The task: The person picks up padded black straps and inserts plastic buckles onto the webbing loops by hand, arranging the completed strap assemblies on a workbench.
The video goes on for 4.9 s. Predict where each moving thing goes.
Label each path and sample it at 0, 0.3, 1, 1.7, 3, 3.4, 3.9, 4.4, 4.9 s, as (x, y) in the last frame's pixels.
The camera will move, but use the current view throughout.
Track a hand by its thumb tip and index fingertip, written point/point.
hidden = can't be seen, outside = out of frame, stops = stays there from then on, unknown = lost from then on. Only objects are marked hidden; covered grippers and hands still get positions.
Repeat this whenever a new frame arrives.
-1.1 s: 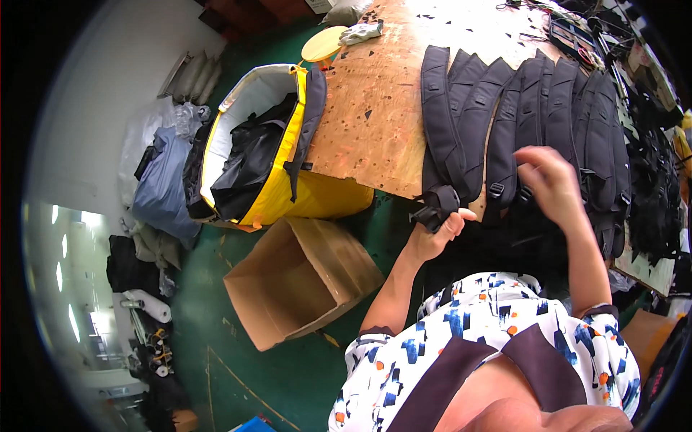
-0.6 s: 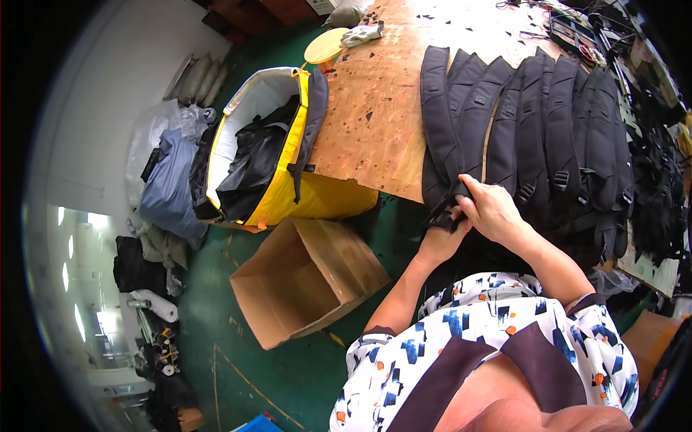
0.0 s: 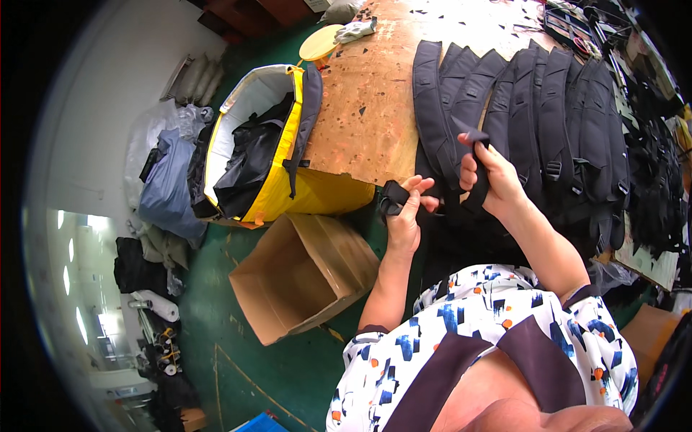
black webbing bundle: (395, 199) (440, 199) (445, 206) (375, 207) (415, 205) (409, 203) (412, 201) (412, 195) (418, 180)
left hand: (415, 186)/(427, 179) (456, 200)/(475, 202) (481, 221)/(483, 203) (398, 201)/(402, 187) (442, 206)/(444, 201) (438, 202)/(440, 194) (442, 203)/(439, 190) (441, 197)/(445, 191) (443, 184)/(446, 172)
right hand: (478, 140)/(466, 140) (476, 122)/(455, 123) (482, 123)/(469, 144) (523, 136)/(513, 146) (446, 178)/(452, 186) (449, 181)/(454, 188) (449, 181)/(454, 190) (449, 189)/(453, 184) (448, 193)/(451, 189)

